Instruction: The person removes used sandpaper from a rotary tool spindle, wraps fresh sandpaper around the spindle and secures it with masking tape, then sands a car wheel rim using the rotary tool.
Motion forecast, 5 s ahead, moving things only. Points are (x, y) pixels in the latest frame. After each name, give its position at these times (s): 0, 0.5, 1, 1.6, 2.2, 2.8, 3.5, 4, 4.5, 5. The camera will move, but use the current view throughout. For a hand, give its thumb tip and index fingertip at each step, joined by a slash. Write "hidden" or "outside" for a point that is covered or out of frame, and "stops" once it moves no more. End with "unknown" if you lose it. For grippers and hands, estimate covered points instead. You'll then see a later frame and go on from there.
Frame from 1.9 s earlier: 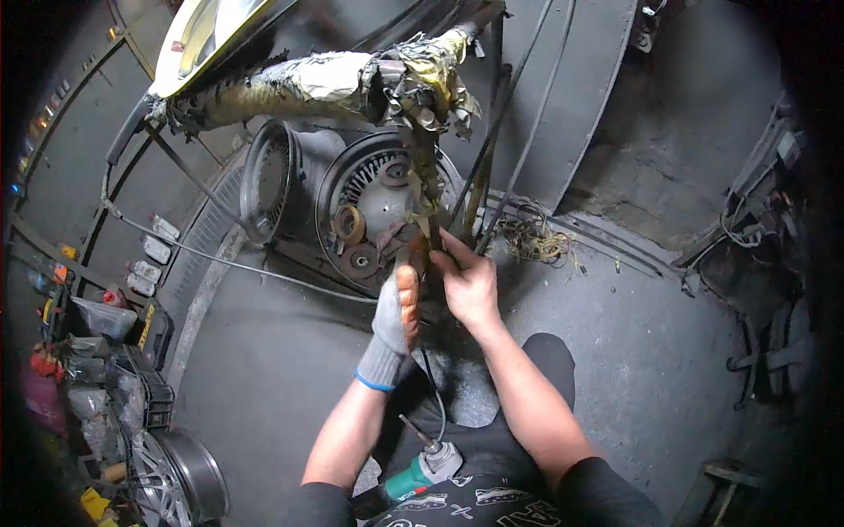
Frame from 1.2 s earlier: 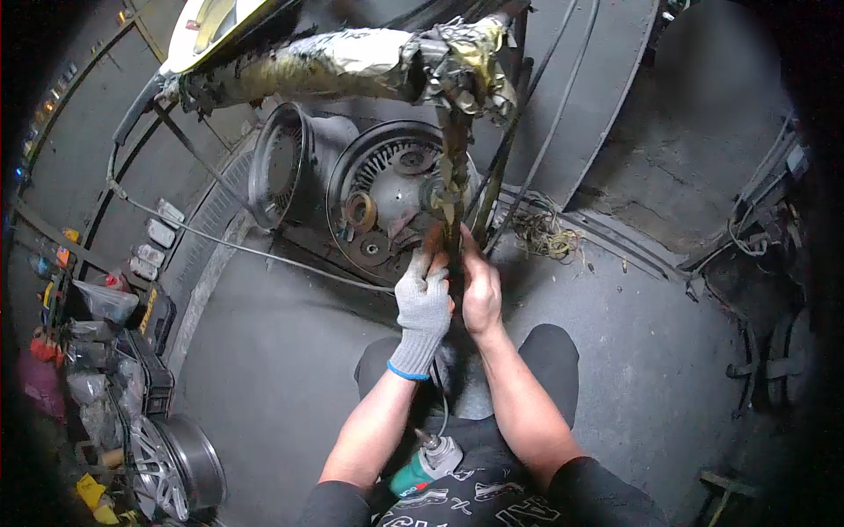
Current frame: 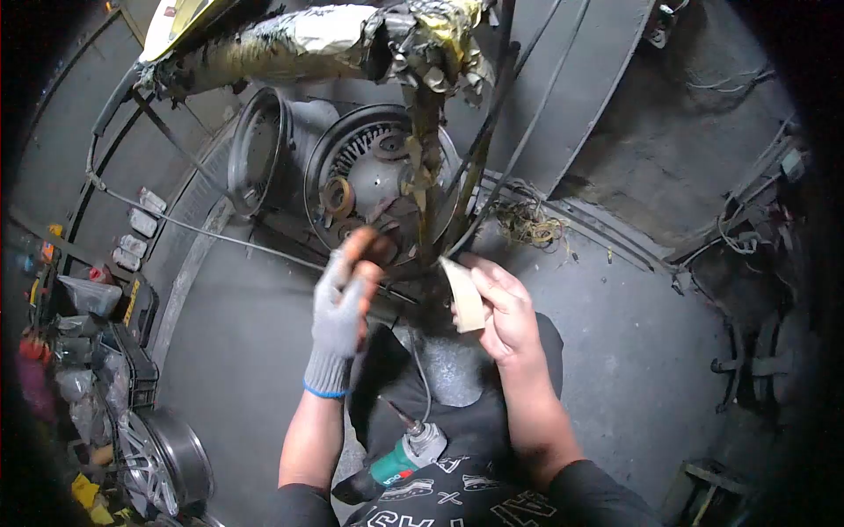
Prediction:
dark grey sandpaper sheet: (463, 295) (415, 316) (381, 336) (341, 350) (333, 364) (330, 379) (344, 387) (349, 383) (349, 389) (345, 388)
left hand: (374, 268)/(361, 231) (398, 302)/(402, 289) (343, 316)/(350, 313) (329, 370)/(323, 373) (314, 376)/(319, 369) (330, 379)/(327, 374) (339, 391)/(336, 392) (352, 390)/(356, 383) (354, 398)/(353, 409) (350, 397)/(348, 396)
right hand: (480, 269)/(463, 258) (439, 302)/(429, 294) (406, 319)/(394, 307) (365, 356)/(357, 332) (345, 375)/(346, 366) (363, 377)/(361, 372) (370, 383)/(372, 382) (379, 394)/(375, 382) (379, 394)/(372, 384) (381, 403)/(377, 388)

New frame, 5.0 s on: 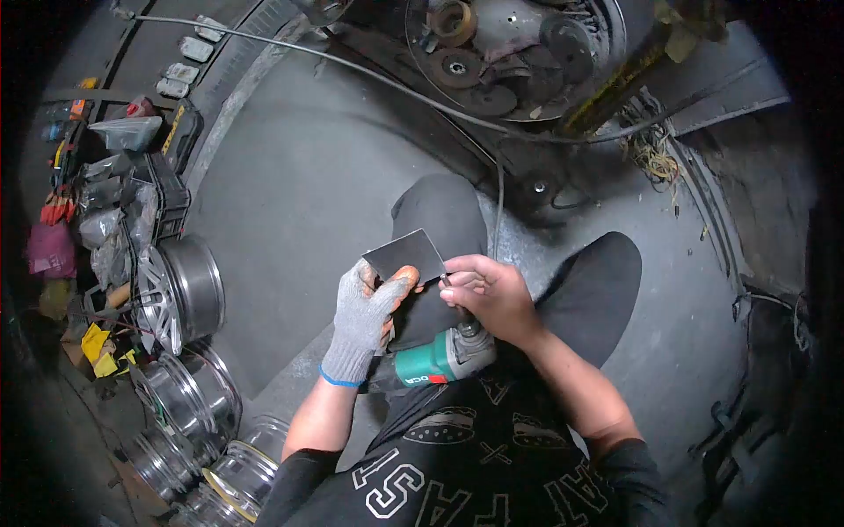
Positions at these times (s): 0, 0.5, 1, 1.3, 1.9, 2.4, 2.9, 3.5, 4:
dark grey sandpaper sheet: (405, 260) (406, 270) (411, 274) stops
left hand: (409, 274)/(405, 271) (415, 284)/(404, 284) (421, 297)/(413, 294) (424, 293)/(422, 286) (399, 281)/(396, 290) (366, 261)/(378, 269) (370, 261)/(380, 274) (403, 289)/(401, 278) (410, 294)/(407, 284)
right hand: (446, 293)/(445, 270) (442, 297)/(443, 275) (451, 283)/(446, 277) (452, 280)/(441, 278) (447, 292)/(445, 269) (450, 292)/(449, 270) (451, 289)/(446, 273) (438, 292)/(444, 278) (447, 290)/(439, 286)

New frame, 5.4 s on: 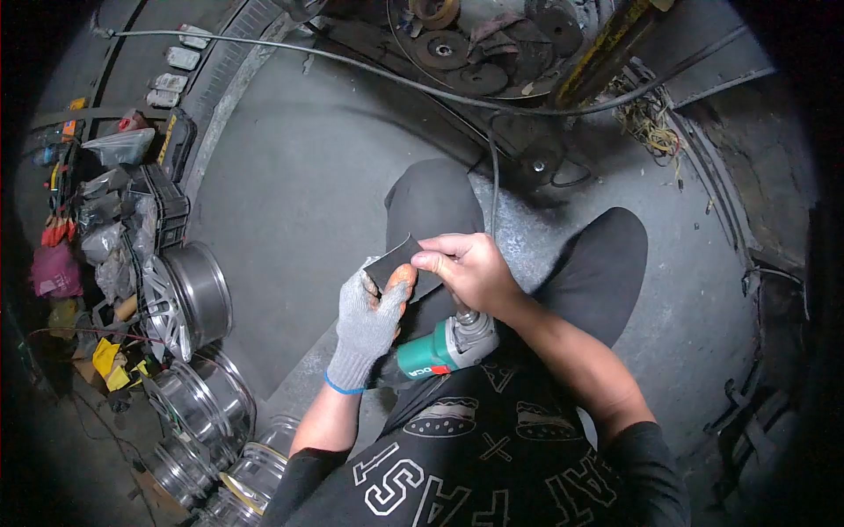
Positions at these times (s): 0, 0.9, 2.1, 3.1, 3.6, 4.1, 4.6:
dark grey sandpaper sheet: (401, 265) (405, 266) (406, 284) (404, 279) (405, 277) (400, 283) (399, 284)
left hand: (407, 281)/(404, 274) (406, 281)/(401, 273) (422, 273)/(428, 247) (415, 261)/(413, 242) (420, 258)/(422, 240) (413, 261)/(413, 249) (414, 270)/(411, 259)
right hand: (417, 260)/(423, 241) (423, 247)/(419, 240) (424, 284)/(425, 281) stops

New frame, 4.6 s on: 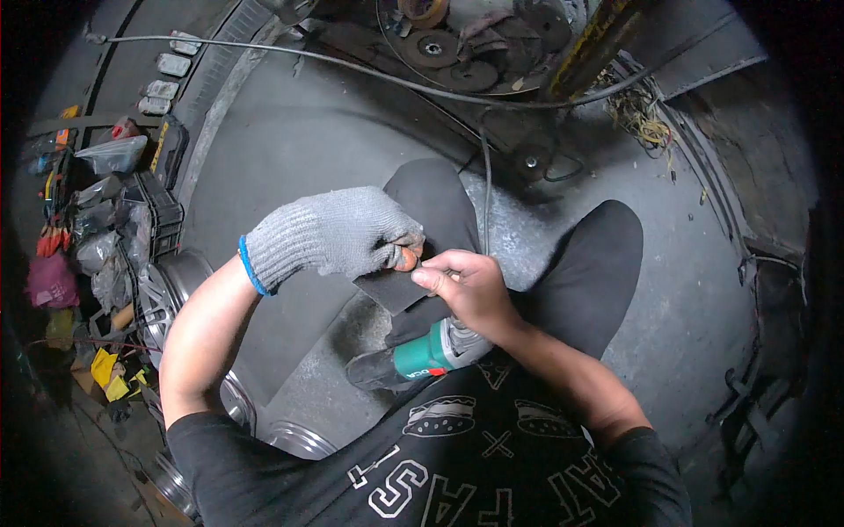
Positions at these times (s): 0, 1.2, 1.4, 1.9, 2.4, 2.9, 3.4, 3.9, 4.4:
dark grey sandpaper sheet: (394, 282) (397, 261) (400, 256) (400, 267) (395, 262) stops
left hand: (409, 267)/(405, 256) (402, 278)/(398, 273) (418, 272)/(415, 278) (403, 297)/(397, 297) (408, 289)/(409, 282) (405, 296)/(407, 283) (415, 289)/(415, 277) stops
right hand: (419, 276)/(420, 274) (433, 279)/(432, 259) (434, 267)/(434, 261) (439, 268)/(433, 277) (431, 289)/(429, 257) (437, 289)/(417, 276) (410, 261)/(414, 245) (404, 261)/(411, 255) (403, 223)/(388, 238)

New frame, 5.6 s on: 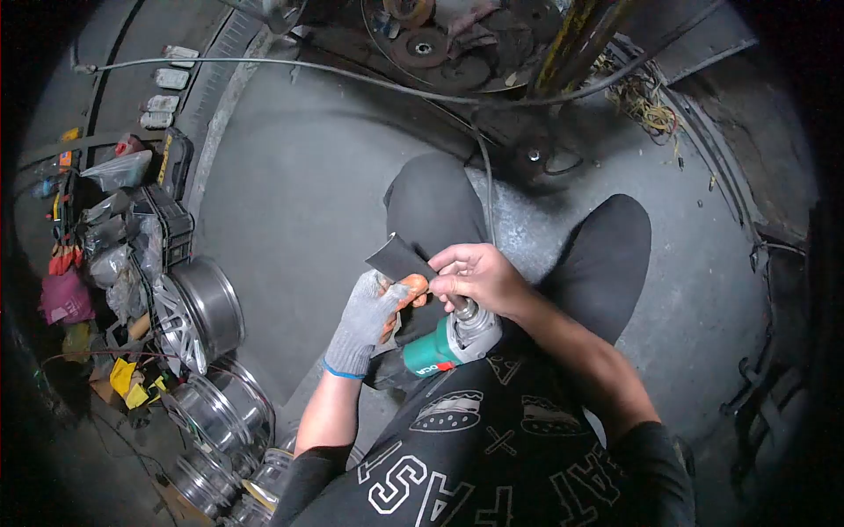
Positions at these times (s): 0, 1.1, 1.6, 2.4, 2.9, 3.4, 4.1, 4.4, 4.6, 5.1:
left hand: (413, 287)/(413, 281) (417, 290)/(422, 285) (410, 295)/(407, 292) (418, 284)/(414, 274) (429, 283)/(412, 251) (416, 281)/(398, 239) (411, 275)/(413, 250) (408, 277)/(410, 252) (410, 279)/(415, 252) (410, 271)/(404, 262)
right hand: (432, 284)/(426, 271) (441, 279)/(431, 277) (439, 287)/(433, 276) (449, 286)/(434, 268) (442, 296)/(439, 264) (440, 299)/(435, 266) (435, 300)/(433, 279) (437, 292)/(447, 288) (438, 301)/(440, 296) (444, 286)/(445, 291)

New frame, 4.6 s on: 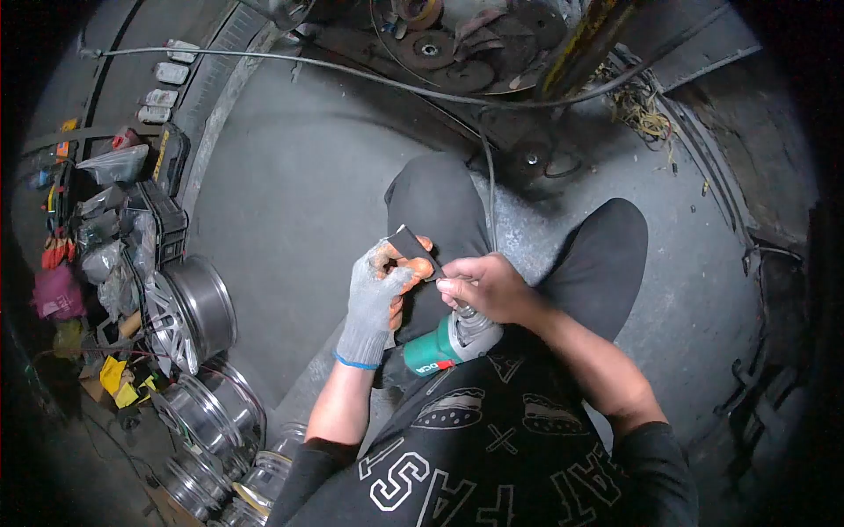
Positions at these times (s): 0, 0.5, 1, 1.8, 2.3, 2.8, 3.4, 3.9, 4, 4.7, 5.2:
dark grey sandpaper sheet: (414, 252) (416, 252) (415, 251) (412, 256) (409, 259) (414, 253) (421, 263) (420, 265) (419, 264) (417, 269) (423, 259)
left hand: (416, 273)/(421, 247) (415, 265)/(409, 257) (427, 271)/(433, 254) (426, 276)/(417, 254) (417, 256)/(420, 242) (417, 257)/(410, 260) (423, 269)/(404, 284) (404, 266)/(396, 266) (402, 266)/(392, 259) (416, 265)/(416, 247) (416, 257)/(426, 242)

